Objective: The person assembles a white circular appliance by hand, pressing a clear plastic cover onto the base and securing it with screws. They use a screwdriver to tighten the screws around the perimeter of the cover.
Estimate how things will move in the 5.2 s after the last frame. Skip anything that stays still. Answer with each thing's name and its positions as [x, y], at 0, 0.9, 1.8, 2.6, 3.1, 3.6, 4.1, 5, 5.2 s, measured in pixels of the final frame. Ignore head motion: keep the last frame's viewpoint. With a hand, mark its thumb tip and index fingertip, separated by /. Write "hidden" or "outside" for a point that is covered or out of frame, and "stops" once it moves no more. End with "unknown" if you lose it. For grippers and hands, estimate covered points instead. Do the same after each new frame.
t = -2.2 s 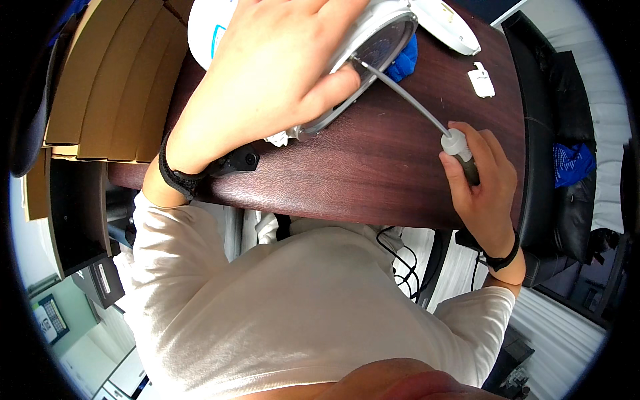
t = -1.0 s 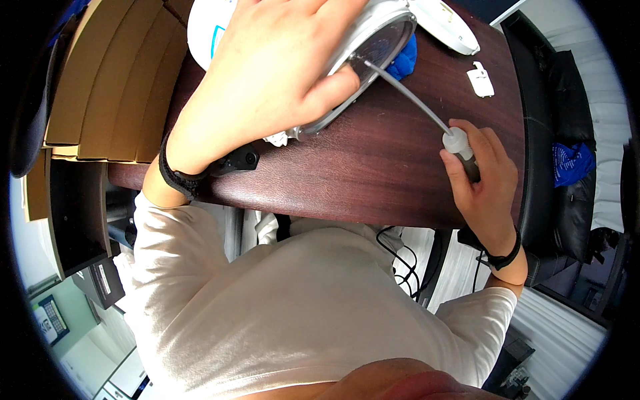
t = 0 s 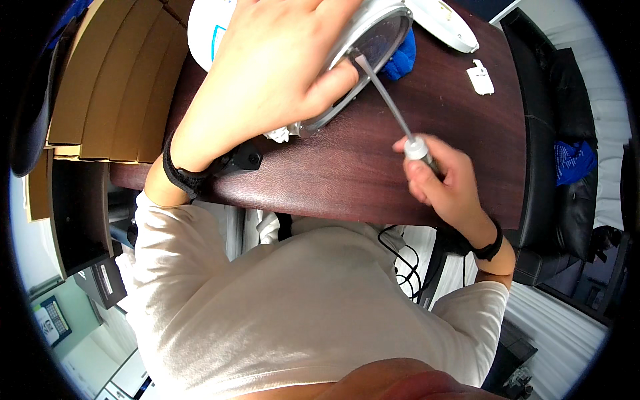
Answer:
screwdriver with gray and white handle: [412, 141] [448, 124] [467, 123] [469, 125] [427, 151] [473, 121] [461, 120] [451, 88] [438, 75]
small dark screw: [353, 53] [349, 59] [351, 59] [345, 52] hidden hidden hidden [405, 43] [378, 59]
right hand: [402, 165]/[392, 150] [435, 146]/[448, 112] [458, 143]/[470, 106] [459, 152]/[473, 112] [434, 157]/[406, 176] [459, 143]/[481, 118] [449, 138]/[463, 113] [440, 99]/[429, 83] [427, 88]/[434, 73]

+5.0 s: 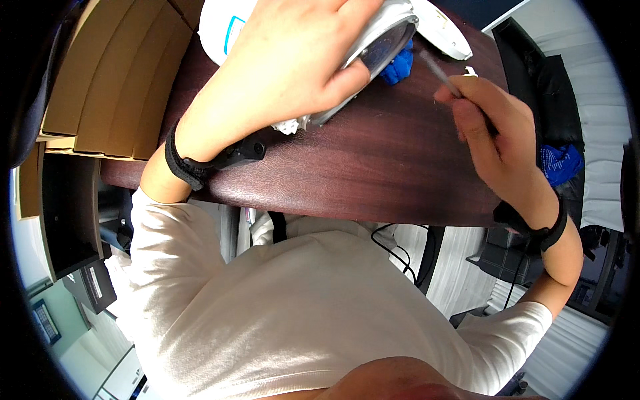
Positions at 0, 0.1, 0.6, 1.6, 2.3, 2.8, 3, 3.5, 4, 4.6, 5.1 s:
screwdriver with gray and white handle: [456, 94] [443, 81] [437, 77] [413, 98] [430, 82] [433, 78] [431, 77] [408, 92] [434, 80] [430, 78] [439, 80]
small dark screw: [417, 51] [388, 63] [367, 58] [369, 56] [363, 62] [364, 57] [363, 56] [367, 55] [364, 58] [364, 56] [377, 53]
right hand: [446, 103]/[436, 89] [433, 93]/[439, 80] [409, 78]/[446, 88] [402, 96]/[429, 137] [401, 85]/[434, 95] [407, 81]/[441, 95] [405, 82]/[439, 95] [395, 83]/[419, 123] [402, 83]/[439, 96] [396, 80]/[432, 100] [403, 84]/[438, 100]

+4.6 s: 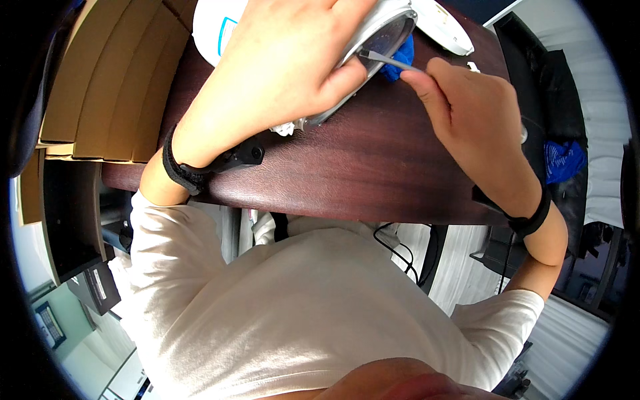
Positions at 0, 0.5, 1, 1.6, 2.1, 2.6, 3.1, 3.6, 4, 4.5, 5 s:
screwdriver with gray and white handle: [430, 75] [439, 77] [432, 75] [438, 80] [412, 97] [431, 77] [424, 112] [428, 81] [421, 115] [439, 112] [434, 112]
small dark screw: [361, 53] [375, 49] [358, 52] [369, 56] [359, 52] [360, 55] [360, 51] [359, 53] [360, 51] [413, 84] [409, 84]
right hand: [395, 77]/[432, 97] [402, 81]/[439, 98] [399, 76]/[438, 91] [403, 85]/[439, 100] [386, 83]/[417, 114] [401, 82]/[437, 96] [392, 78]/[434, 135] [395, 81]/[428, 98] [382, 78]/[424, 137] [432, 108]/[452, 159] [427, 108]/[440, 150]

